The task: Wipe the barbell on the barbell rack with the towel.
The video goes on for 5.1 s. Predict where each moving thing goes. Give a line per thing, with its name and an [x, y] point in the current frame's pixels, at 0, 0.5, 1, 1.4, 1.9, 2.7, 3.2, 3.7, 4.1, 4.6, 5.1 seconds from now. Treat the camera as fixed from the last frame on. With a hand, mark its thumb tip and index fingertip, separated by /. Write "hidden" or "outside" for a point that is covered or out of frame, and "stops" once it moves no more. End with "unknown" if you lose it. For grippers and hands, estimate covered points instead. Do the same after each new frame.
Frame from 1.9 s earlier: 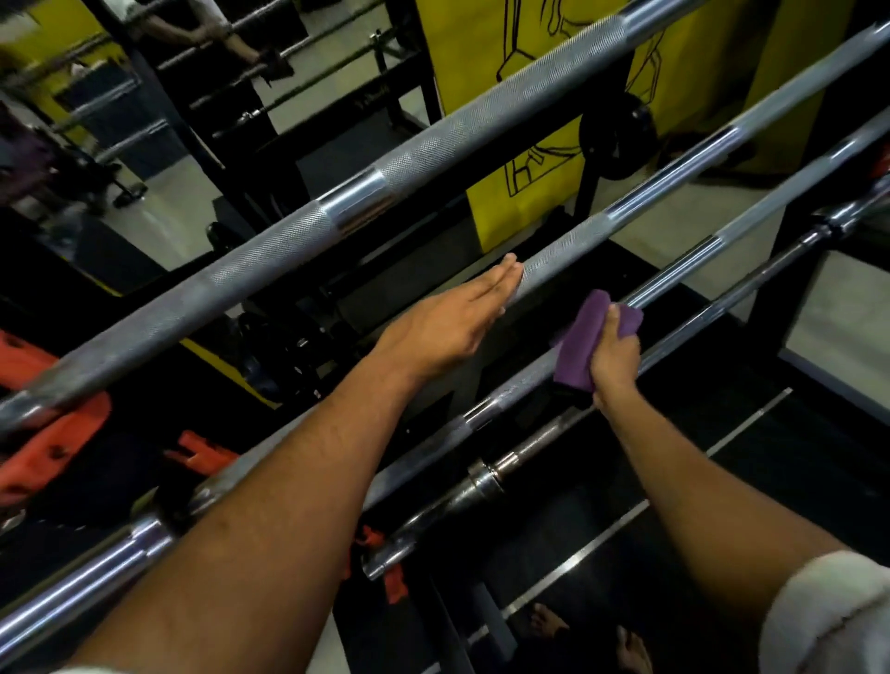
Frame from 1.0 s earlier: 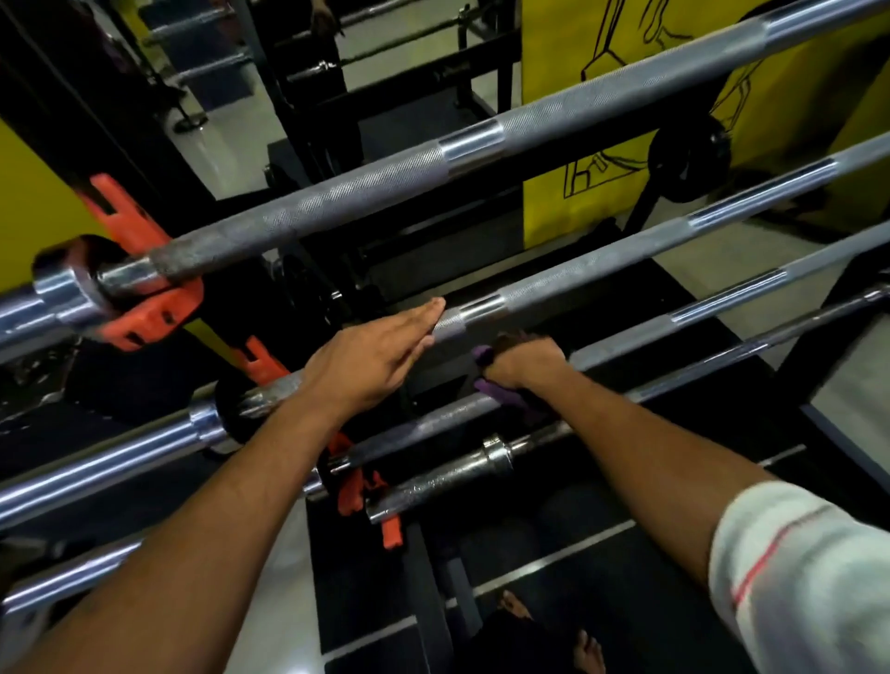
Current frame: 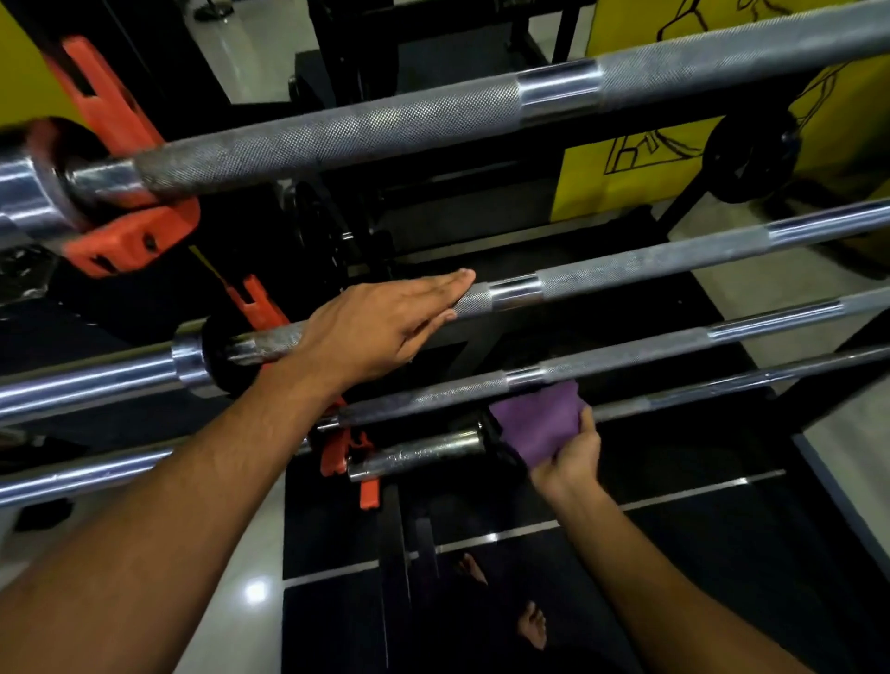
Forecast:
purple towel: [535, 422] [520, 401] [637, 527] outside outside outside outside outside outside [423, 463] [456, 424]
left hand: [449, 311]/[472, 269] [448, 310]/[470, 268] [630, 603]/[595, 535] outside outside outside outside outside [52, 631]/[103, 560] [216, 393]/[266, 344] [232, 365]/[279, 325]
right hand: [571, 399]/[539, 391] [558, 382]/[530, 380] [670, 494]/[640, 475] outside/[642, 636] outside outside outside outside outside [448, 428]/[454, 424] [387, 396]/[408, 380]

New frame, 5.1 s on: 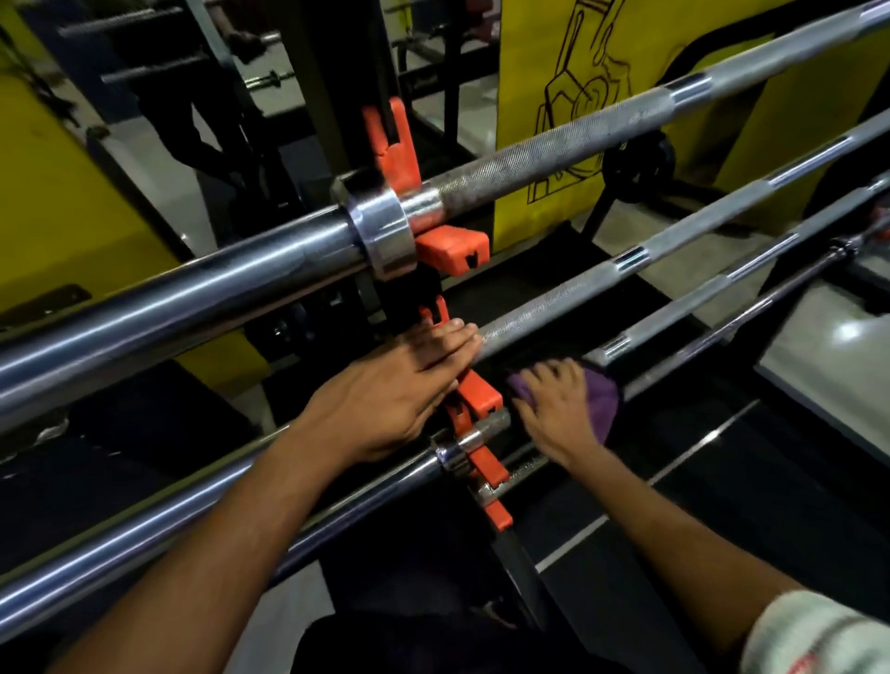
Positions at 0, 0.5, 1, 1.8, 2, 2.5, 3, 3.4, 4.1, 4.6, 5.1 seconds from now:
purple towel: [591, 399] [550, 394] [514, 405] [579, 453] [608, 459] [525, 424] [573, 380] [572, 384] [518, 470] [517, 486] [455, 479]
left hand: [453, 377]/[470, 335] [451, 375]/[470, 331] [453, 378]/[469, 333] [534, 345]/[545, 302] [524, 343]/[541, 307] [469, 343]/[543, 309] [466, 344]/[545, 306] [474, 342]/[544, 303] [417, 494]/[450, 456] [375, 521]/[381, 474] [356, 535]/[370, 483]
right hand: [518, 398]/[524, 381] [547, 374]/[556, 366] [517, 402]/[520, 378] [620, 416]/[602, 407] [672, 433]/[638, 418] [557, 383]/[522, 381] [613, 370]/[578, 359] [624, 366]/[594, 354] [501, 444]/[501, 421] [475, 466]/[487, 452] [415, 469]/[413, 441]

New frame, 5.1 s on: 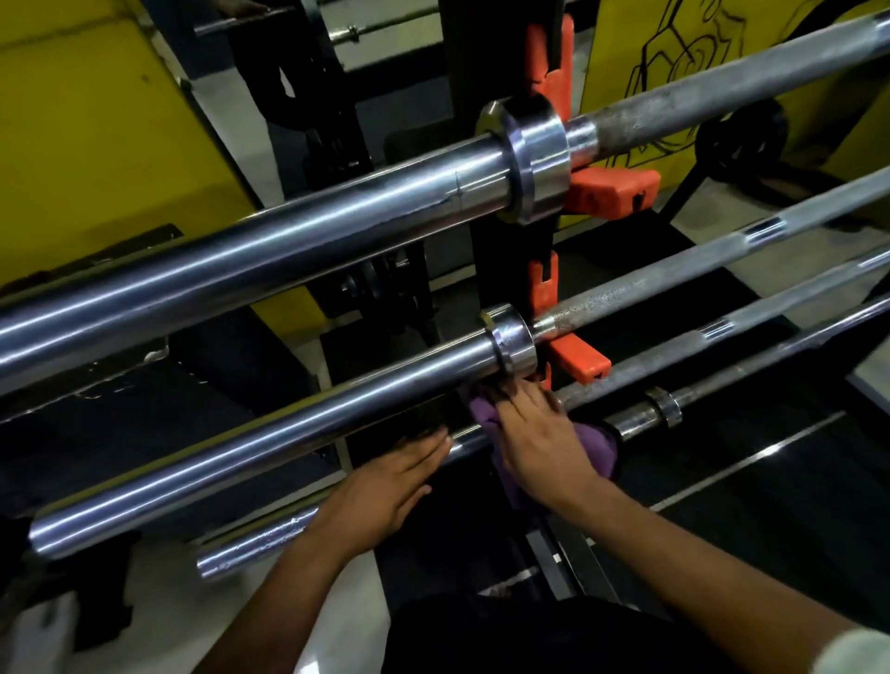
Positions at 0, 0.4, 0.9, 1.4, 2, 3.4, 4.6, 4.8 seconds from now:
purple towel: [535, 445] [494, 437] [520, 457] [509, 499] [461, 478] [422, 565] [454, 462] [388, 479]
left hand: [431, 484]/[448, 437] [429, 486]/[446, 436] [428, 483]/[446, 436] [417, 494]/[441, 442] [398, 504]/[418, 451] [423, 658]/[447, 600] [302, 453]/[346, 405] [305, 451]/[348, 404]
right hand: [496, 429]/[494, 403] [471, 418]/[467, 409] [520, 463]/[510, 429] [556, 459]/[559, 446] [530, 426]/[503, 408] [453, 583]/[418, 578] [438, 454]/[459, 427] [381, 488]/[406, 460]

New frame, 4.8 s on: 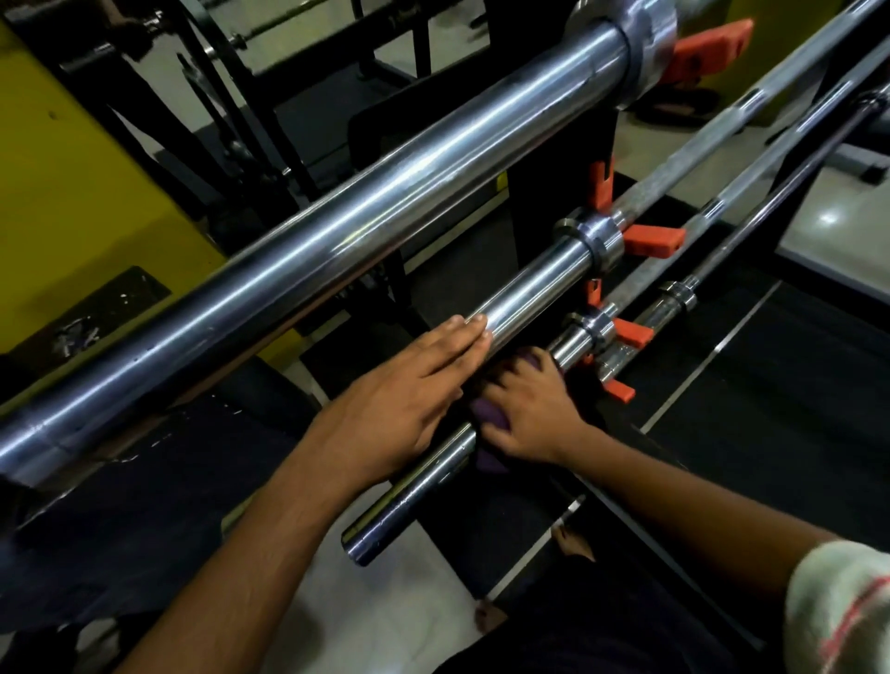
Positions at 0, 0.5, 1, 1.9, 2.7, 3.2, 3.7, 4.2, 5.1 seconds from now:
purple towel: [492, 417] [503, 420] [449, 472] [421, 480] [391, 514] [374, 528] [345, 672] outside [458, 673]
left hand: [452, 387]/[484, 328] [428, 407]/[462, 356] [379, 441]/[403, 382] [381, 441]/[403, 382] [378, 450]/[405, 382] [378, 449]/[405, 381] [377, 490]/[416, 449] outside/[429, 661] [389, 664]/[400, 633]
right hand: [493, 425]/[500, 397] [495, 396]/[501, 372] [427, 473]/[418, 428] [410, 486]/[412, 448] [374, 507]/[394, 466] [354, 509]/[377, 469] [342, 614]/[334, 615] outside/[464, 657] outside

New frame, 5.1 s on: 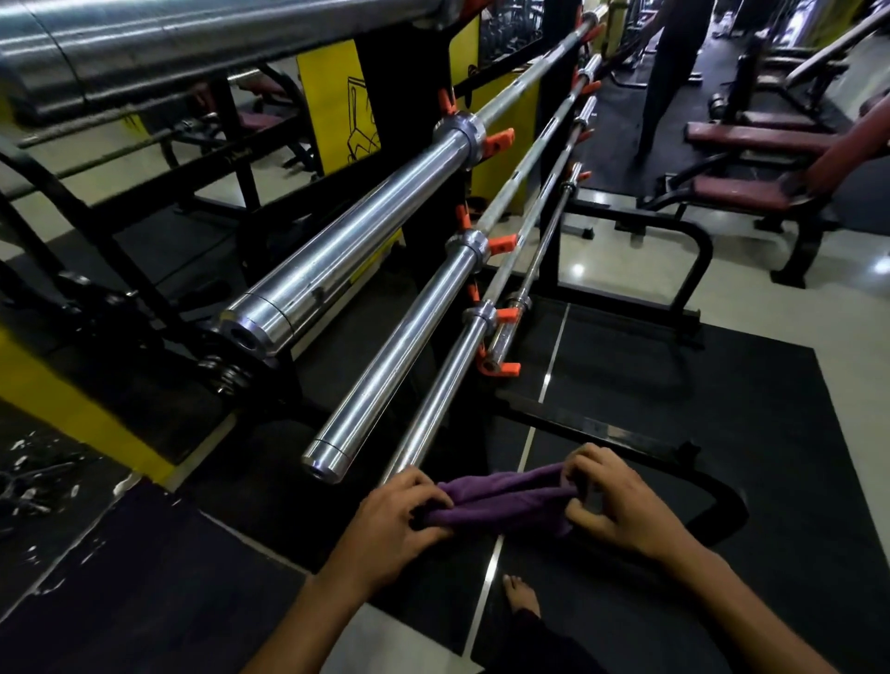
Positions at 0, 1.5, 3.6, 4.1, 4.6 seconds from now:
purple towel: [503, 503] [550, 503] [471, 366] [470, 388] [462, 402]
left hand: [455, 534]/[455, 506] [482, 527]/[465, 528] [449, 320]/[452, 273] [442, 320]/[446, 274] [441, 319]/[446, 273]
right hand: [566, 505]/[562, 489] [602, 475]/[602, 472] [497, 332]/[469, 345] [461, 336]/[450, 344] [449, 350]/[431, 369]

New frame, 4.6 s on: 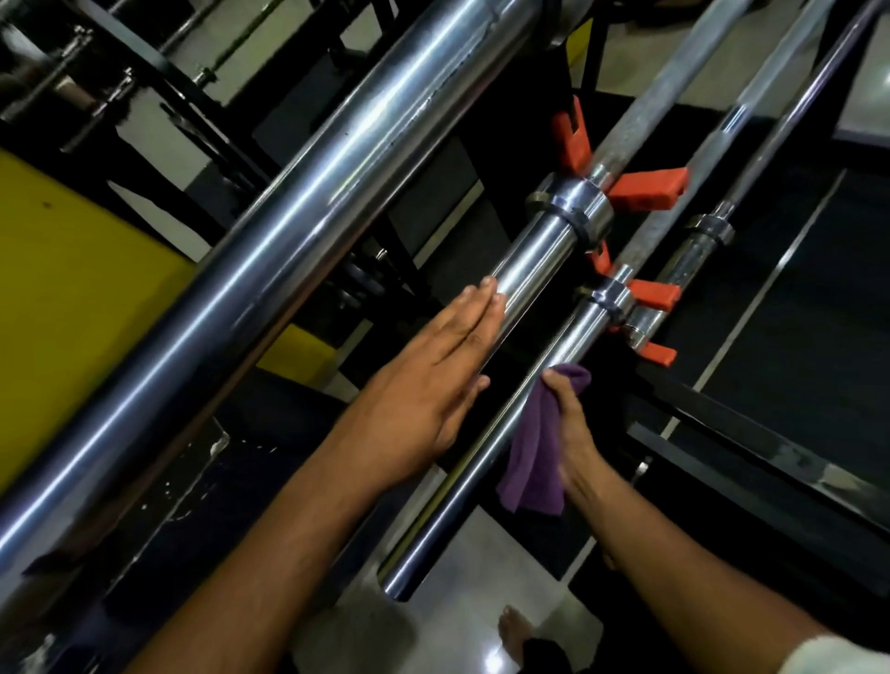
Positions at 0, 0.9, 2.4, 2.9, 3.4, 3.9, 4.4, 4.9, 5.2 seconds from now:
purple towel: [537, 445] [502, 491] [389, 637] [426, 590] [397, 653] outside outside hidden hidden
left hand: [478, 374]/[492, 293] [393, 484]/[415, 413] [400, 483]/[416, 413] [403, 480]/[418, 410] [400, 479]/[407, 406] [533, 626]/[551, 545] outside outside outside
right hand: [526, 368]/[507, 375] [513, 430]/[489, 435] [436, 531]/[402, 533] [456, 506]/[435, 499] [404, 562]/[412, 551] outside outside unknown

